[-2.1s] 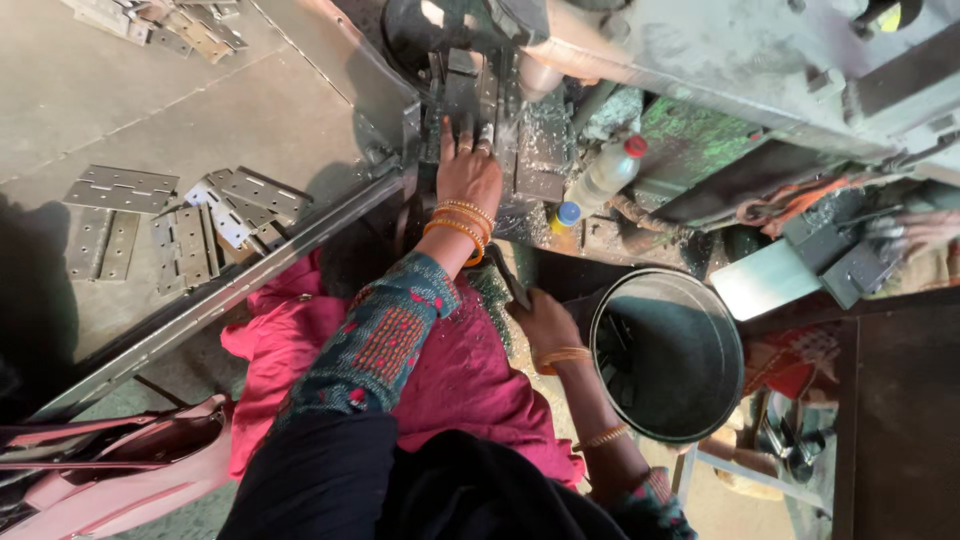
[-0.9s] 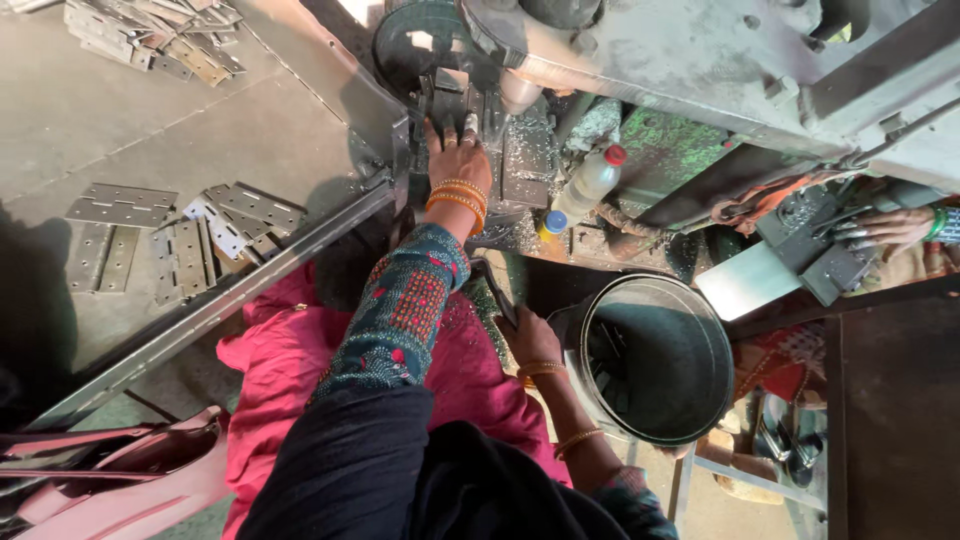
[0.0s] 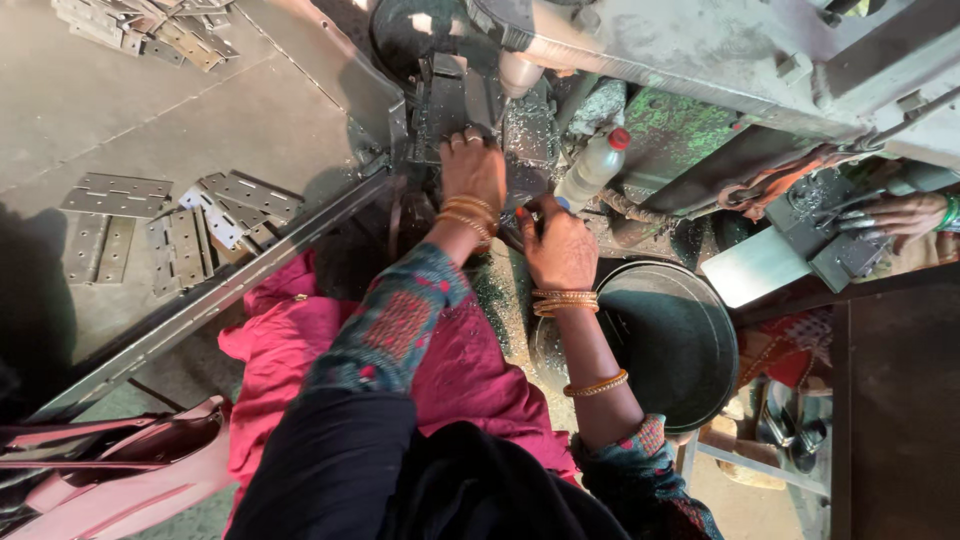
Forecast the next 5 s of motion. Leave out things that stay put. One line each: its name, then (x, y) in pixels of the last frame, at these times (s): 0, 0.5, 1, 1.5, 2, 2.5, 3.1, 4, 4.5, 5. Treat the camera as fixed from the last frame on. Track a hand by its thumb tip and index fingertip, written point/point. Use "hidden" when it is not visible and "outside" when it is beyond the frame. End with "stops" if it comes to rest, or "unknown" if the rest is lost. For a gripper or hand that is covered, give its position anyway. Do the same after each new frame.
metal lever handle: (521, 240) (510, 242) (506, 285) (501, 291) (504, 284) (508, 279) (509, 287) (508, 277) stops
steel hinge with holes: (470, 112) (450, 113) (450, 107) stops
left hand: (493, 179)/(492, 162) (480, 182)/(481, 176) (481, 172)/(477, 162) (481, 170)/(474, 157) (485, 158)/(478, 146) (477, 163)/(476, 162) (482, 159)/(478, 156) (480, 167)/(478, 171) stops
right hand: (519, 213)/(536, 210) (513, 230)/(536, 225) (503, 301)/(523, 294) (496, 306)/(514, 311) (499, 293)/(516, 294) (503, 295)/(524, 299) (503, 299)/(522, 299) (504, 293)/(525, 295) stops

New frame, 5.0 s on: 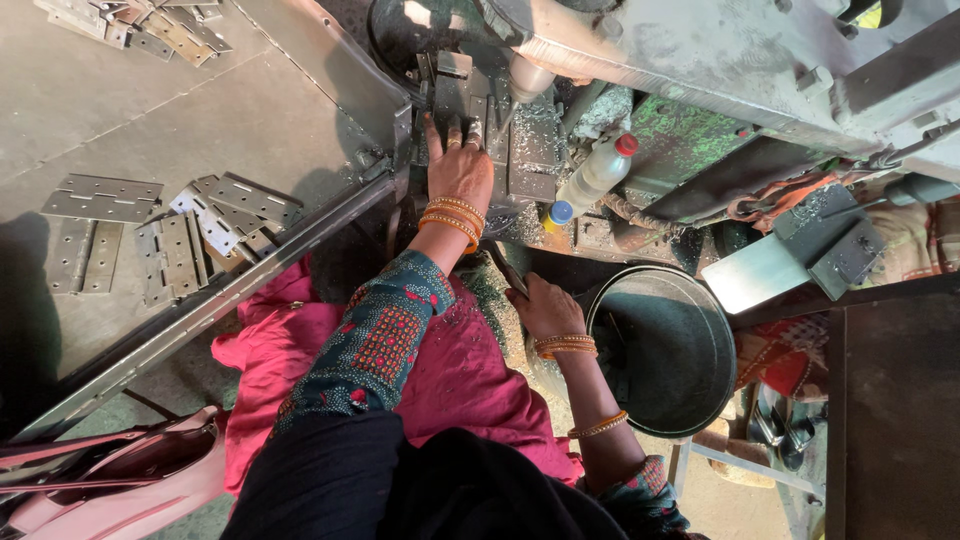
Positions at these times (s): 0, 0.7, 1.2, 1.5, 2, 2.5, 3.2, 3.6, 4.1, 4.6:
metal lever handle: (510, 274) (509, 278) (507, 295) (511, 283) (511, 283) (501, 298) (509, 274) (504, 293) (523, 258) (509, 252)
left hand: (479, 164)/(480, 165) (478, 158)/(480, 150) (482, 164)/(480, 161) (481, 165)/(478, 162) (477, 170)/(477, 167) (476, 146)/(474, 136) (481, 136)/(479, 128) (484, 137)/(480, 123) (405, 236)/(415, 201) (274, 222)/(281, 179)
right hand: (506, 290)/(529, 294) (505, 295)/(529, 299) (503, 309)/(524, 314) (506, 302)/(522, 302) (506, 301)/(526, 304) (498, 311)/(516, 314) (508, 293)/(528, 294) (495, 312)/(513, 310) (526, 250)/(542, 254) (531, 253)/(546, 254)

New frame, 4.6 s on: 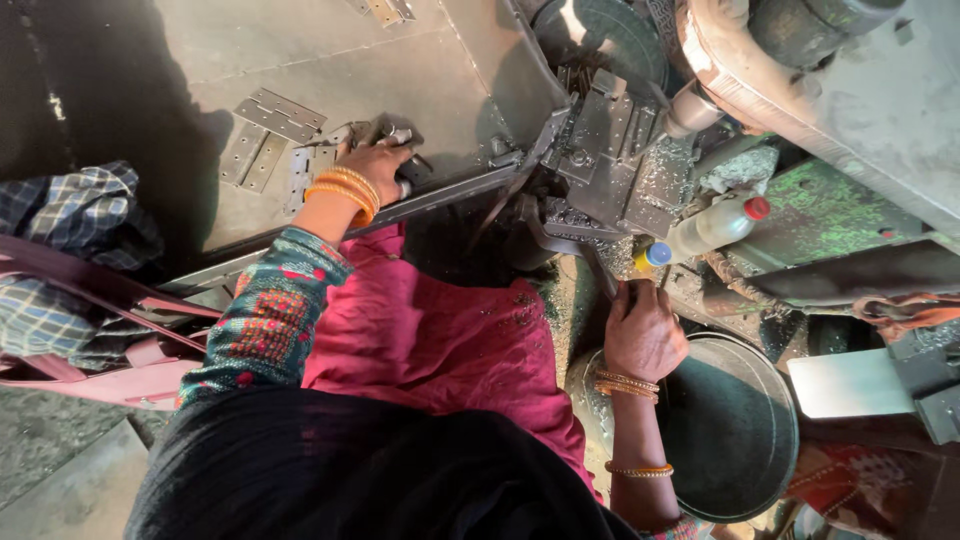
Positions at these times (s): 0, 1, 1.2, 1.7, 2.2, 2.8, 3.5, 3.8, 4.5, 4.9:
metal lever handle: (603, 276) (602, 287) (593, 282) (580, 306) (591, 297) (575, 317) (617, 275) (611, 277) stops
steel hinge with holes: (384, 143) (594, 126) (583, 136) (593, 127) (593, 116) (595, 114) (625, 129) (603, 128) (589, 136) (595, 136)
left hand: (397, 180)/(414, 145) (598, 181)/(608, 159) (577, 229)/(589, 209) (595, 202)/(598, 193) (597, 184)/(595, 179) (607, 169)/(611, 154) (634, 182)/(642, 162) (590, 205)/(592, 197) (596, 233)/(585, 237) (589, 217)/(607, 200)
right hand: (625, 284)/(640, 290) (587, 297)/(616, 278) (575, 299)/(607, 282) (572, 316)/(588, 326) (581, 316)/(600, 323) (567, 326)/(587, 322) (631, 254)/(644, 249) (629, 261)/(640, 259) (621, 264)/(635, 268) (619, 266)/(637, 267)

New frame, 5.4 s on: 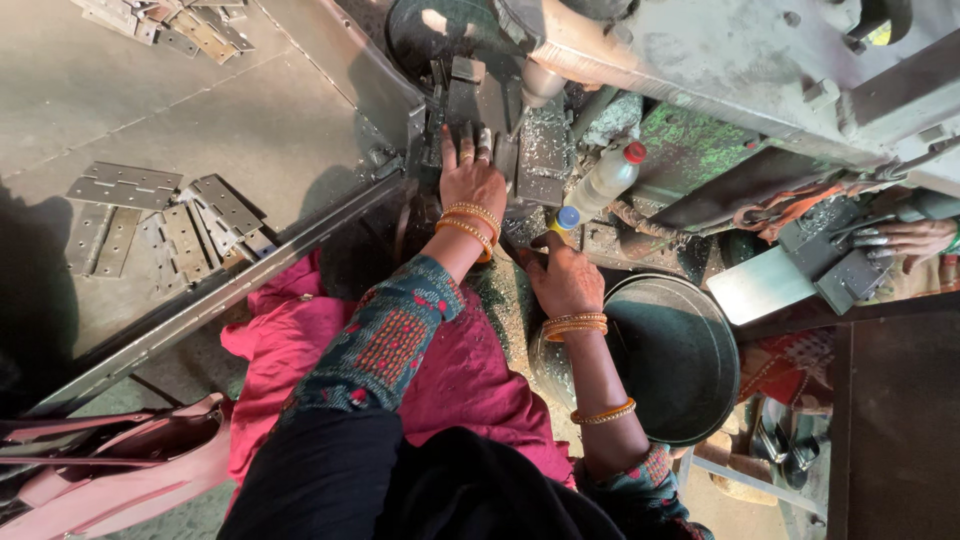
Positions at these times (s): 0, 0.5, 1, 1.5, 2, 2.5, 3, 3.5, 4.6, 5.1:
metal lever handle: (518, 256) (515, 276) (513, 272) (513, 277) (514, 280) (520, 287) (517, 240) (519, 245) (514, 293) (517, 285)
steel hinge with holes: hidden hidden hidden hidden hidden hidden (239, 203) (292, 172) (471, 112) (470, 111)
left hand: (495, 173)/(495, 140) (497, 161)/(492, 127) (491, 173)/(486, 171) (492, 151)/(493, 128) (490, 151)/(494, 128) (462, 193)/(473, 166) (303, 220)/(241, 180) (277, 179)/(273, 177) (495, 191)/(489, 182) (498, 185)/(493, 168)
right hand: (526, 256)/(543, 249) (512, 294)/(532, 300) (511, 295)/(531, 299) (511, 299)/(530, 305) (509, 297)/(531, 302) (524, 309)/(535, 296) (549, 223)/(563, 225) (540, 236)/(556, 236) (509, 302)/(530, 303) (510, 299)/(531, 303)

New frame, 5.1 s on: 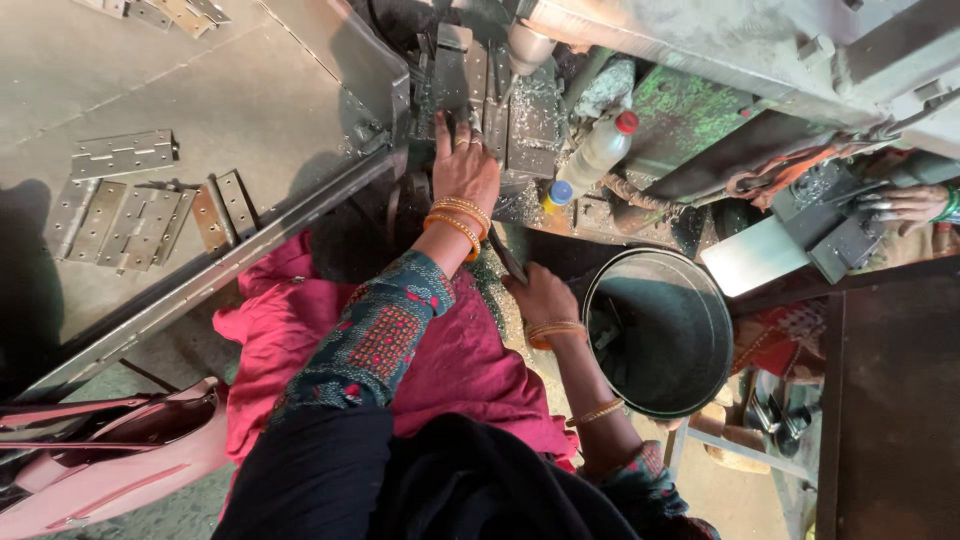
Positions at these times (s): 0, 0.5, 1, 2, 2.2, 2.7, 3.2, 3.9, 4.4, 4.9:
metal lever handle: (510, 261) (511, 253) (507, 248) (504, 274) (506, 268) (541, 213) stops
translucent plastic water bottle: (602, 150) (602, 150) (602, 150) (602, 150) (602, 150) (602, 150) (602, 150) (614, 144) (513, 314) (484, 333)
red bottle cap: (627, 121) (627, 121) (627, 121) (627, 121) (627, 121) (627, 121) (627, 121) (641, 126) (547, 277) (492, 297)
left hand: (489, 159)/(483, 143) (489, 158)/(478, 143) (479, 154)/(476, 143) (487, 122)/(492, 90) (494, 115)/(484, 83) (462, 300)/(461, 273) (353, 308)/(349, 287) (356, 323)/(350, 304) (515, 312)/(505, 248) (521, 293)/(529, 244)
right hand: (504, 277)/(525, 280) (502, 271)/(526, 276) (501, 275)/(522, 278) (499, 293)/(522, 285) (508, 291)/(527, 277) (442, 281)/(438, 254) (536, 236)/(539, 231) (587, 144)/(643, 131) (501, 332)/(531, 262) (469, 336)/(484, 282)

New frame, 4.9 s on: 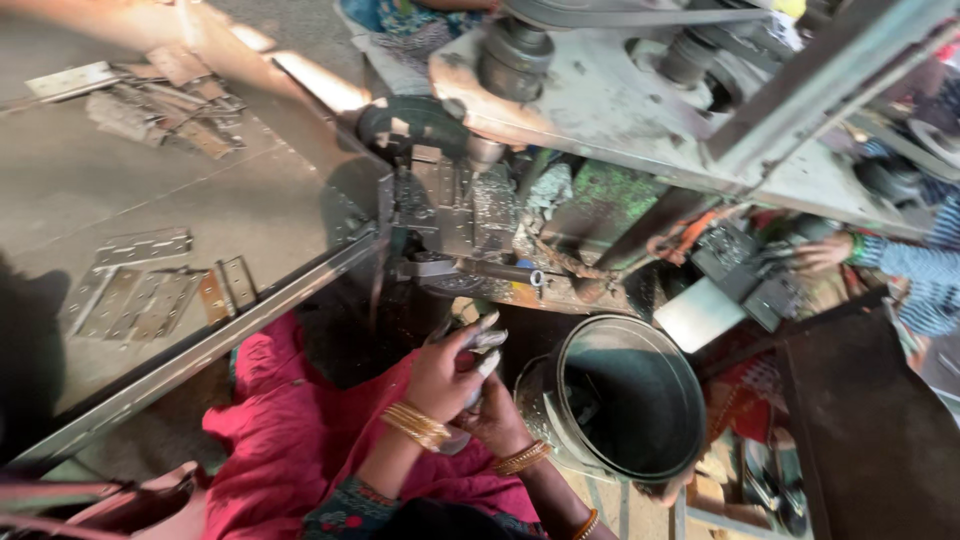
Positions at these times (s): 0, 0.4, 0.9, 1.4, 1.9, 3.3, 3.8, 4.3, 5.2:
translucent plastic water bottle: (463, 408) (455, 401) (480, 377) (457, 400) (455, 405) (356, 441) (470, 344) (447, 352) (407, 407)
red bottle cap: (466, 360) (449, 351) hidden hidden hidden hidden hidden hidden hidden
left hand: (493, 359)/(497, 314) (483, 345)/(457, 300) (479, 355)/(456, 306) (477, 341)/(456, 302) (485, 345)/(477, 316) (322, 364)/(308, 361) unknown
right hand: (449, 416)/(461, 362) (452, 402)/(461, 345) (468, 394)/(479, 335) (455, 396)/(467, 334) (458, 394)/(466, 339) (473, 525)/(476, 444) (568, 453)/(584, 419) (579, 455)/(582, 413) (390, 394)/(393, 371)

